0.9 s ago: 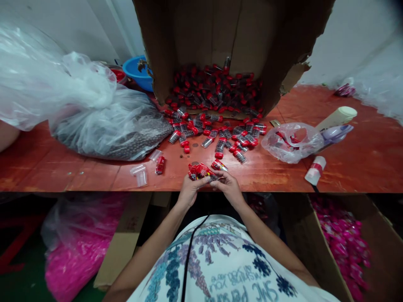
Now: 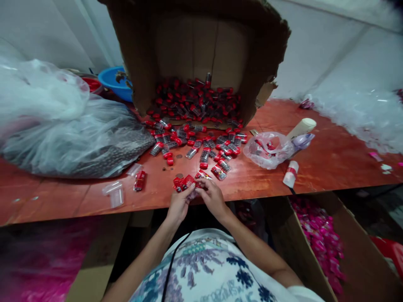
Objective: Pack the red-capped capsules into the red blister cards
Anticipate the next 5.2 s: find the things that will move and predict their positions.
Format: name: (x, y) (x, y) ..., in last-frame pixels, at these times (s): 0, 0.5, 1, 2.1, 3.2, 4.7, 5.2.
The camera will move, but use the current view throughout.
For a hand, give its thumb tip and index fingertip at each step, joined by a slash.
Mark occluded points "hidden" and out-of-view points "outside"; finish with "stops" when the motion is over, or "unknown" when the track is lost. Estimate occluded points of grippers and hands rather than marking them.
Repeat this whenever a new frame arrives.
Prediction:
red-capped capsule: (195, 186) (200, 180) (216, 174) (214, 177) stops
red-capped capsule: (219, 173) (219, 173) hidden (195, 187) (194, 188) (197, 189) (217, 176)
left hand: (196, 186)/(193, 183) (199, 185)/(195, 182) (195, 183)/(191, 182) (188, 180)/(186, 178) (195, 186)/(191, 183) (199, 192)/(196, 188) (195, 189)/(191, 179)
right hand: (199, 188)/(196, 180) (203, 185)/(197, 178) (222, 170)/(218, 165) (202, 193)/(200, 181) (204, 192)/(201, 182) (201, 193)/(201, 184) (215, 179)/(218, 171)

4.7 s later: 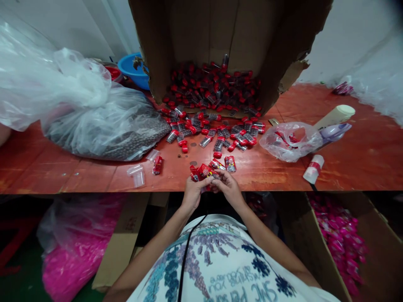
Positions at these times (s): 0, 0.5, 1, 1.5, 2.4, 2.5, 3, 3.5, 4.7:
bunch of red printed cards: (198, 173) (196, 175) (193, 172) (188, 171) (182, 170) stops
red-capped capsule: (212, 175) (232, 164) (227, 165) stops
red-capped capsule: hidden hidden hidden hidden (207, 161) (204, 167) (207, 166) (203, 169) (202, 173)
left hand: (213, 179)/(209, 175) (208, 176)/(204, 167) (205, 174)/(201, 170) (198, 170)/(196, 170) (186, 164)/(185, 164) (188, 164)/(186, 164) (191, 165)/(189, 165) (191, 166)/(188, 165) (195, 172)/(191, 167)
right hand: (214, 180)/(214, 172) (229, 168)/(232, 160) (208, 174)/(204, 168) (200, 173)/(200, 163) (208, 166)/(207, 155) (206, 173)/(204, 161) (208, 173)/(206, 161) (206, 176)/(204, 164) (205, 179)/(201, 168)

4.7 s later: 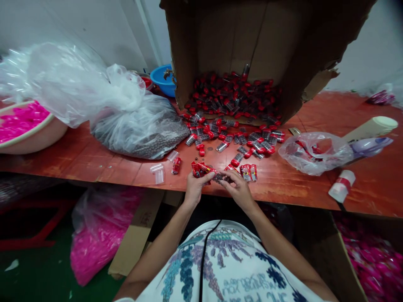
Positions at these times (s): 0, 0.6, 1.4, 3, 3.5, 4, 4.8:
bunch of red printed cards: (200, 169) (205, 171) (215, 173) (212, 169) (216, 167) (220, 165) (219, 171)
red-capped capsule: (219, 176) (218, 177) (228, 177) (243, 170) stops
red-capped capsule: (237, 159) (237, 159) (237, 159) hidden (256, 149) (280, 174) (249, 176)
left hand: (213, 174)/(209, 169) (217, 179)/(213, 173) (226, 180)/(224, 176) (220, 170)/(215, 167) unknown
right hand: (222, 181)/(219, 171) (222, 182)/(220, 173) (230, 182)/(228, 177) (236, 158)/(232, 155) (238, 152)/(235, 151) (248, 172)/(245, 165) (238, 181)/(240, 172)

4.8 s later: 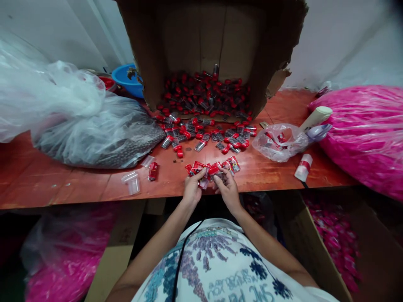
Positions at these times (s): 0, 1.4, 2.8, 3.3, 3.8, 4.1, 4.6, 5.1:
red-capped capsule: (217, 171) (216, 175) (215, 177) (215, 176) (213, 174) (214, 175) (215, 176) (227, 168)
left hand: (207, 169)/(203, 169) (208, 171)/(204, 167) (210, 178)/(206, 173) (210, 175)/(205, 173) (209, 171)/(205, 170) (212, 178)/(208, 173) (209, 180)/(208, 176) (207, 178)/(203, 174)
right hand: (216, 178)/(218, 170) (215, 180)/(215, 170) (213, 182)/(214, 177) (212, 182)/(213, 175) (212, 182)/(214, 171) (211, 185)/(213, 171) (213, 182)/(215, 174) (224, 170)/(228, 166)

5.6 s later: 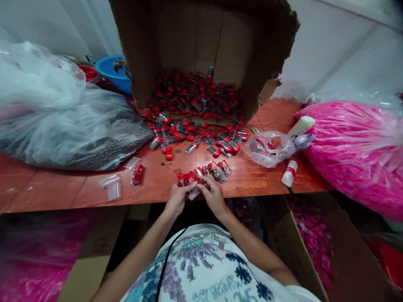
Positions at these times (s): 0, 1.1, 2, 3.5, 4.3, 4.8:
bunch of red printed cards: (187, 180) (175, 181) (172, 176) (175, 175) (180, 179) (165, 176)
red-capped capsule: hidden (212, 155) (197, 177) (196, 183) (209, 175) (214, 173)
left hand: (198, 183)/(195, 179) (180, 174)/(179, 173) (183, 172)/(180, 172) (192, 182)/(188, 177) (192, 181)/(188, 174) (179, 176)/(175, 173)
right hand: (199, 185)/(196, 176) (210, 160)/(214, 149) (196, 184)/(196, 170) (195, 191)/(195, 178) (207, 179)/(209, 171) (186, 174)/(179, 169)

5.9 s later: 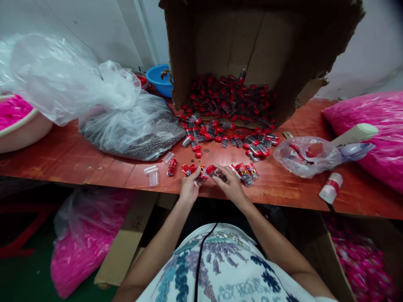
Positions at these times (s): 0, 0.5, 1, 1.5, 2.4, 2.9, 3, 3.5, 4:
red-capped capsule: (216, 173) (219, 172) (217, 174) (218, 173) (213, 182) (219, 178) stops
left hand: (202, 168)/(199, 169) (202, 167)/(200, 169) (203, 167)/(201, 169) (207, 170)/(203, 167) (207, 179)/(202, 173) (211, 179)/(206, 169) (212, 179)/(205, 166) stops
right hand: (215, 177)/(213, 165) (218, 178)/(217, 165) (216, 179)/(216, 167) (217, 179)/(217, 169) (211, 185)/(211, 179) (217, 183)/(217, 176) stops

